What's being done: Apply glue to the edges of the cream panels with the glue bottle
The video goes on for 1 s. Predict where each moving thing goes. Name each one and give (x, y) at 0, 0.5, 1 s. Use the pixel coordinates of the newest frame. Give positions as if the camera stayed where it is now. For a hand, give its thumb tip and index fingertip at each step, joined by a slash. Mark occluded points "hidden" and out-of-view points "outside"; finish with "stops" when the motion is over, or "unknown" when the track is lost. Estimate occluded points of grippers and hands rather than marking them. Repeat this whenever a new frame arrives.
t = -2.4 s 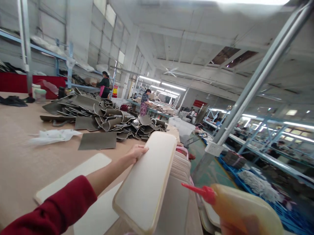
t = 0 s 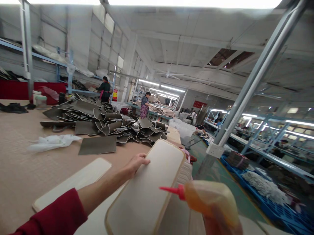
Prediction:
left hand: (150, 163)/(149, 159) (150, 164)/(151, 166) (149, 169)/(155, 162)

